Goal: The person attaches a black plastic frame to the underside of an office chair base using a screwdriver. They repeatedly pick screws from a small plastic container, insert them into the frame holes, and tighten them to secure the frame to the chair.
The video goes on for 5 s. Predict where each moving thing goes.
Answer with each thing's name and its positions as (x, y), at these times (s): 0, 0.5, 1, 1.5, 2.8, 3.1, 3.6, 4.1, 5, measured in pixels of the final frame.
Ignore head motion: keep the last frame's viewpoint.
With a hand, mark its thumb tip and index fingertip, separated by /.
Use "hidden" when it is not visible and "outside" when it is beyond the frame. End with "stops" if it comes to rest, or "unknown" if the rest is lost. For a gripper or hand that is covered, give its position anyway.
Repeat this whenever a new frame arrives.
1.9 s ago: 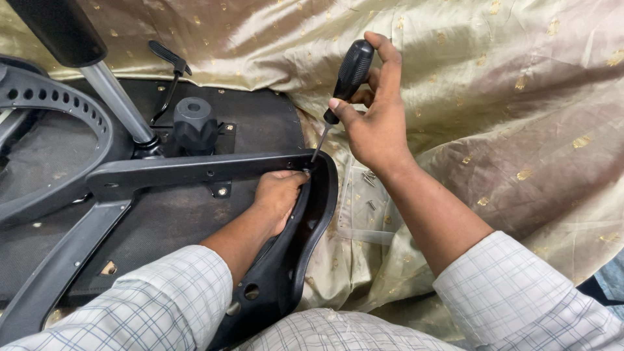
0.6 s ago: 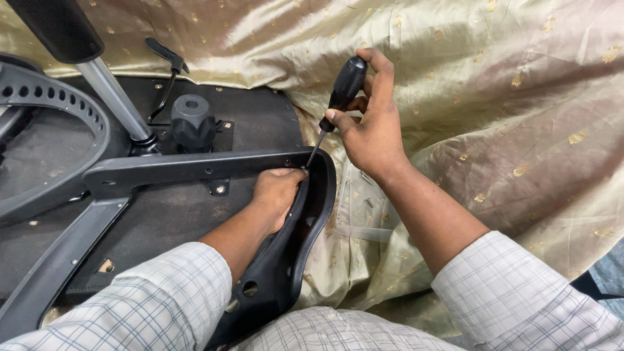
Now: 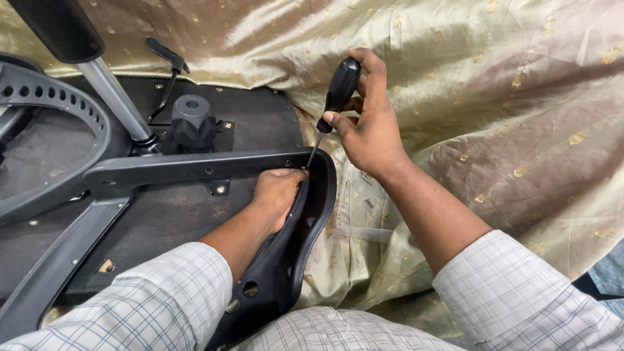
black-handled screwdriver: (335, 101) (319, 105) (317, 114) (323, 120) (334, 120) (335, 115) (329, 121) (339, 123) (335, 126)
left hand: (306, 171)/(312, 175) (308, 176)/(311, 176) (307, 178)/(310, 175) (304, 181)/(309, 180) (311, 183)/(315, 180) stops
right hand: (329, 115)/(356, 52) (330, 84)/(326, 51) (315, 91)/(326, 81) (309, 109)/(328, 88) (340, 103)/(349, 85) (342, 98)/(351, 83) (324, 112)/(341, 87) (325, 113)/(344, 99) (339, 118)/(351, 96)

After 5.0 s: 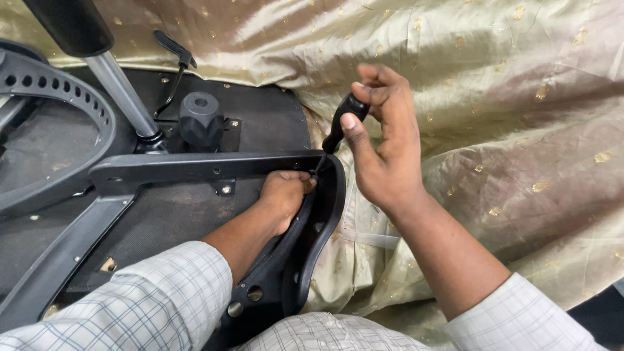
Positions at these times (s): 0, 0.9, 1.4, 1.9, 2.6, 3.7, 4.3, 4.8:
black-handled screwdriver: (340, 127) (332, 123) (350, 120) (333, 112) (348, 118) (351, 114) (345, 113) (343, 114)
right hand: (345, 119)/(358, 98) (331, 113)/(338, 77) (336, 109)/(357, 79) (351, 100)/(326, 72) (340, 98)/(367, 80) (365, 95)/(366, 71) (349, 94)/(346, 56) (343, 107)/(348, 66)

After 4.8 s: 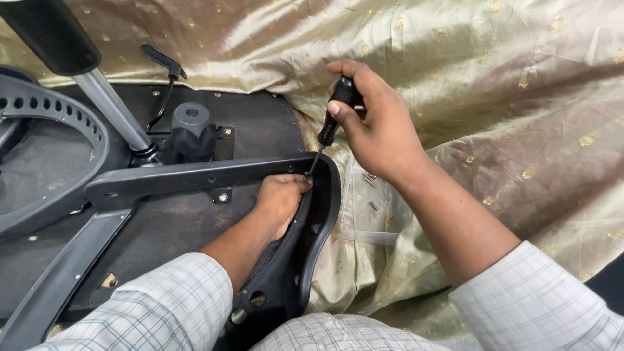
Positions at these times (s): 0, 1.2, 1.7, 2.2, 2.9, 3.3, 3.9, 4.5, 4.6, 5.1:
black-handled screwdriver: (333, 117) (330, 118) (331, 118) (320, 123) (331, 118) (333, 112) (375, 159) (364, 250) (360, 253) (347, 266)
black plastic armrest frame: (211, 175) (213, 174) (212, 174) (212, 175) (212, 173) (212, 171) (214, 173) (212, 180) (220, 185) (198, 183)
left hand: (311, 182)/(314, 181) (313, 184)/(314, 180) (312, 183)/(311, 178) (313, 183)/(315, 182) (311, 182)/(313, 181) (310, 182)/(316, 183) (312, 184)/(311, 182) (259, 199)/(256, 184) (211, 203)/(207, 186) (91, 285)/(26, 284)
right hand: (333, 110)/(335, 71) (330, 118)/(321, 76) (332, 113)/(329, 69) (318, 123)/(313, 85) (329, 115)/(332, 67) (327, 107)/(340, 63) (394, 116)/(405, 93) (327, 202)/(345, 200) (321, 208)/(337, 206) (309, 216)/(316, 213)

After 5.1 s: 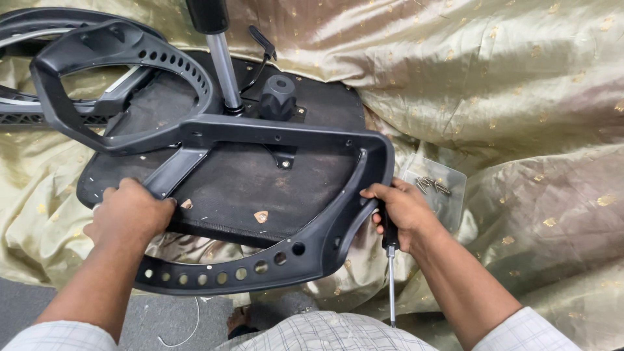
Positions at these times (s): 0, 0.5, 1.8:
black-handled screwdriver: (390, 246) (440, 186) (349, 198)
black plastic armrest frame: (278, 136) (291, 89) (306, 55)
left hand: (176, 205)/(133, 192) (203, 199)/(197, 199) (168, 140)/(167, 148)
right hand: (364, 191)/(371, 190) (417, 117)/(422, 126) (305, 133)/(300, 134)

